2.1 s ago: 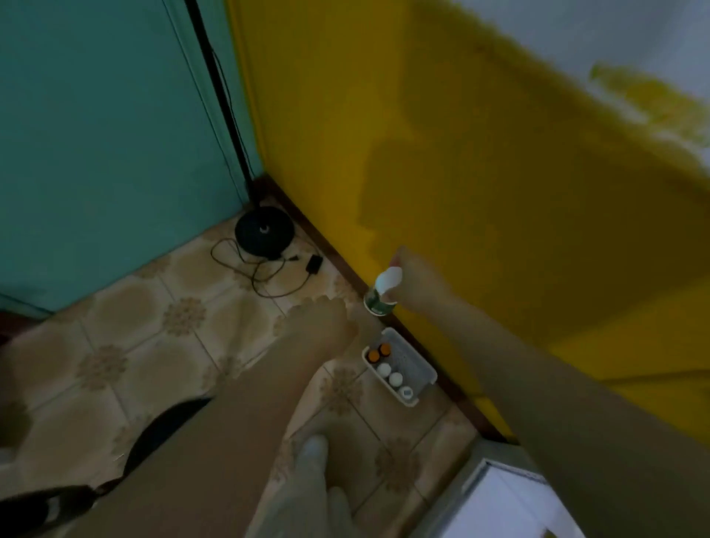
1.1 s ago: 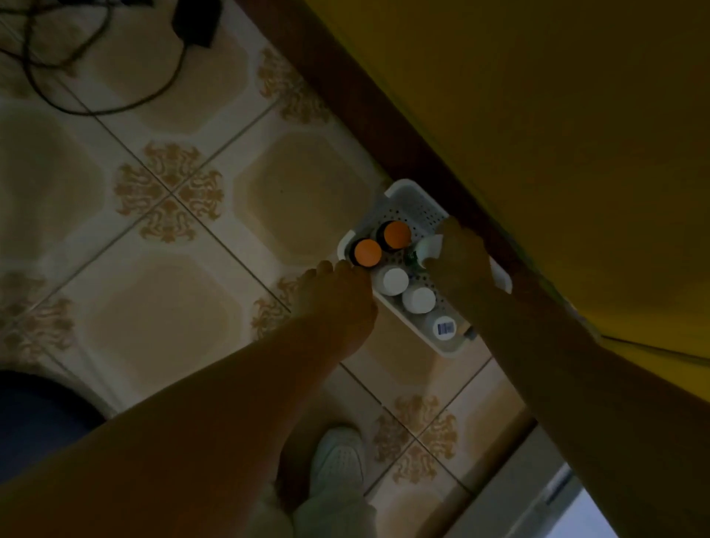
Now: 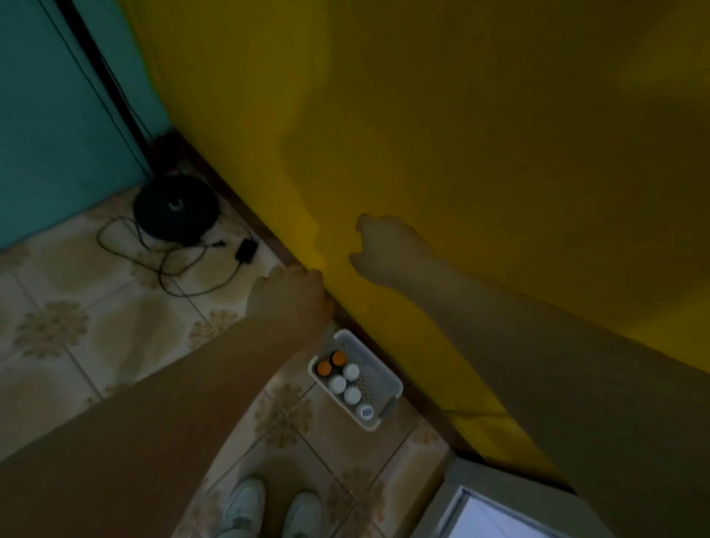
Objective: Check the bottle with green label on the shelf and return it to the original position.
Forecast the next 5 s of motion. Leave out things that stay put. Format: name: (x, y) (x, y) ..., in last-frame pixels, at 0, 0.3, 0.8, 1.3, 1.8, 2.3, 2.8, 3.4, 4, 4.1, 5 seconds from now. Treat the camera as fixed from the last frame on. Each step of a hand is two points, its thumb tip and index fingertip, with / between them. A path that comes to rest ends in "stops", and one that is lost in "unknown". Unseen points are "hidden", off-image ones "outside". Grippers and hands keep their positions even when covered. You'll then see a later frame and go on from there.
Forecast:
left hand: (330, 295)/(314, 281) (415, 154)/(353, 145) unknown
right hand: (354, 252)/(357, 233) outside unknown

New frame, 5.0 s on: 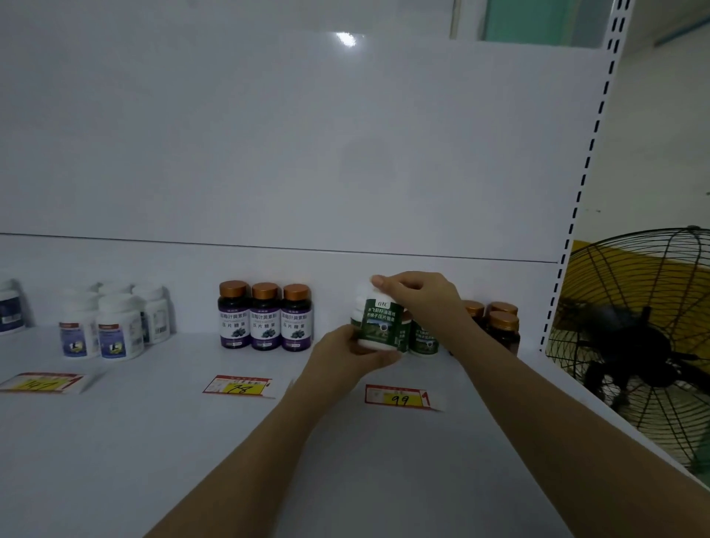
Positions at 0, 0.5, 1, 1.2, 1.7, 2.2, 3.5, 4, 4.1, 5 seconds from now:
white bottle with green label: (380, 318) (378, 317) (375, 314) (378, 315) (370, 314) (367, 310) (372, 298) (377, 336) (378, 336) (416, 339)
left hand: (401, 352)/(389, 338) (397, 347)/(377, 329) (400, 343)/(365, 318) (392, 345)/(373, 320) (390, 343)/(365, 318) (387, 342)/(360, 316) (393, 332)/(381, 311) (376, 317)/(386, 354) (379, 321)/(388, 351) (358, 376)/(343, 350)
right hand: (375, 274)/(377, 288) (373, 274)/(374, 283) (372, 270)/(370, 282) (382, 272)/(372, 271) (367, 278)/(361, 267) (368, 281)/(362, 274) (363, 273)/(367, 264) (366, 297)/(376, 323) (366, 296)/(376, 320) (401, 333)/(421, 307)

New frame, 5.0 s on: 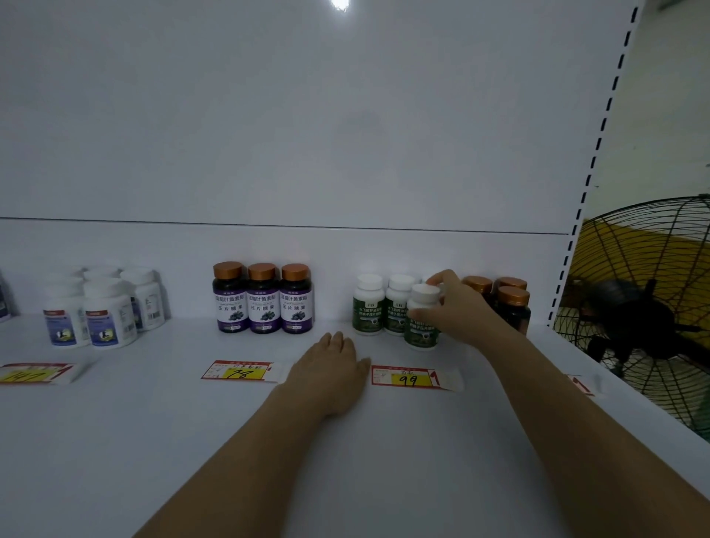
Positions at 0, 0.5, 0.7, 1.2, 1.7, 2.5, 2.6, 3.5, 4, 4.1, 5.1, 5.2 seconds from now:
white bottle with green label: (368, 305) (348, 301) (344, 301) (333, 253) (363, 278) (386, 288) (392, 286) (392, 268) (399, 272) (396, 274) (351, 274) (363, 263)
left hand: (363, 356)/(346, 331) (368, 355)/(351, 329) (368, 355)/(351, 328) (395, 309)/(368, 287) (405, 315)/(376, 314) (410, 329)/(383, 301) (416, 334)/(393, 301) (411, 318)/(392, 285) (413, 323)/(390, 288) (413, 322)/(390, 288) (374, 300)/(353, 256) (387, 306)/(359, 256)
right hand: (407, 311)/(427, 283) (355, 278)/(360, 266) (359, 279)/(358, 274) (350, 222)/(367, 220) (382, 250)/(371, 250) (391, 248)/(395, 249) (395, 253)/(395, 247) (404, 248)/(393, 234) (403, 249)/(388, 238) (395, 251)/(385, 244) (363, 301)/(353, 255) (371, 277)/(362, 239)

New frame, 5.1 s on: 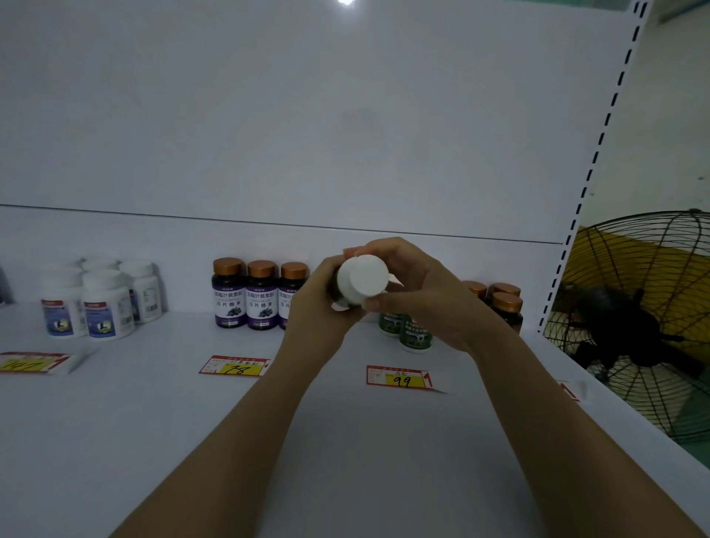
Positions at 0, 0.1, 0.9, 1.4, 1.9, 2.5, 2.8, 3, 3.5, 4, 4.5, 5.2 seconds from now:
white bottle with green label: (357, 283) (377, 273) (418, 307) (418, 299) (397, 310) (356, 299) (355, 304) (361, 295) stops
white bottle with green label: (390, 317) (390, 317) (390, 317) (390, 317) (390, 317) (390, 317) (390, 317) (390, 306) (391, 247) (378, 288) (387, 301) (384, 299)
left hand: (372, 303)/(353, 259) (384, 309)/(359, 259) (379, 277)/(401, 321) (398, 337)/(386, 297) (396, 349)/(385, 314) (374, 356)/(349, 329) (371, 357)/(350, 330) (371, 356)/(351, 329) (373, 325)/(359, 306) (394, 326)/(386, 311) (399, 340)/(393, 323) (405, 333)/(381, 290)
right hand: (362, 304)/(354, 258) (371, 281)/(364, 243) (391, 258)/(376, 290) (396, 249)/(384, 270) (376, 267)/(375, 264) (353, 282)/(362, 265) (354, 282)/(367, 262) (385, 275)/(400, 266) (379, 216)/(396, 211) (388, 253)/(380, 265) (396, 265)/(386, 269) (388, 253)/(389, 265)

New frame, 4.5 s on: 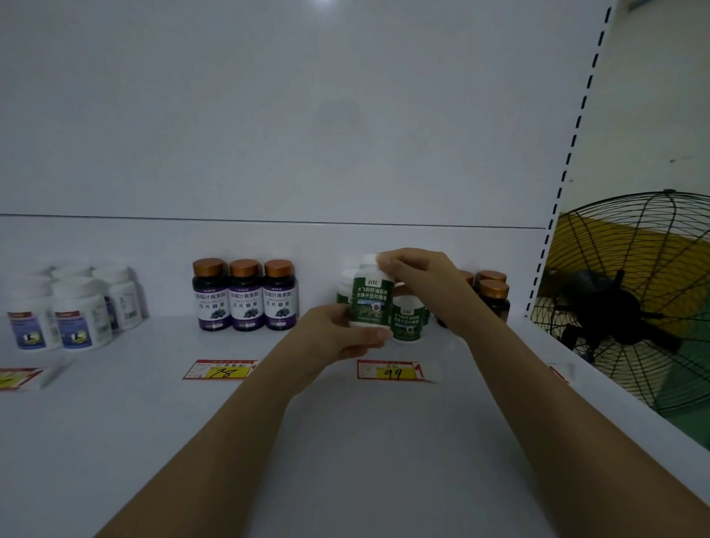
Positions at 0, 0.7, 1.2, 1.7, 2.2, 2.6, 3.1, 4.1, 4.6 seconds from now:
white bottle with green label: (372, 293) (369, 292) (380, 286) (385, 282) (383, 287) (363, 276) (364, 273) (370, 298) (382, 258)
left hand: (388, 332)/(381, 316) (393, 325)/(367, 283) (396, 326)/(375, 289) (395, 329)/(386, 297) (394, 331)/(392, 303) (377, 316)/(364, 266) (379, 313)/(373, 277) (387, 327)/(377, 312) (348, 347)/(328, 318)
right hand: (381, 256)/(371, 261) (373, 244)/(374, 257) (387, 242)/(380, 241) (395, 245)/(384, 237) (394, 252)/(380, 238) (366, 273)/(363, 239) (357, 259)/(356, 233) (362, 269)/(364, 256) (382, 231)/(382, 222)

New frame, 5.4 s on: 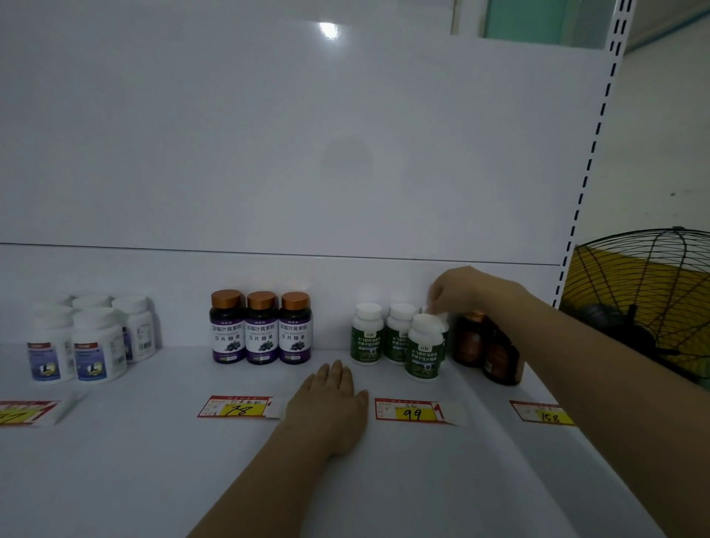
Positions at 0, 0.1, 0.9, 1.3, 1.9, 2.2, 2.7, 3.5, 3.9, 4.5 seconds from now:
white bottle with green label: (440, 333) (441, 333) (398, 330) (403, 334) (405, 338) (405, 338) (407, 340) (413, 329) (409, 326) (413, 319)
left hand: (364, 386)/(348, 358) (364, 387)/(349, 359) (406, 369)/(394, 339) (409, 373)/(395, 346) (414, 376)/(396, 349) (414, 377)/(397, 348) (416, 379)/(397, 349) (423, 369)/(403, 335) (425, 364)/(398, 328) (424, 357)/(398, 322)
right hand: (424, 307)/(435, 302) (423, 310)/(435, 306) (390, 286)/(396, 295) (401, 290)/(397, 304) (405, 295)/(399, 309) (405, 295)/(399, 308) (401, 297)/(396, 308) (405, 289)/(397, 289) (405, 290)/(392, 279) (411, 290)/(404, 277)

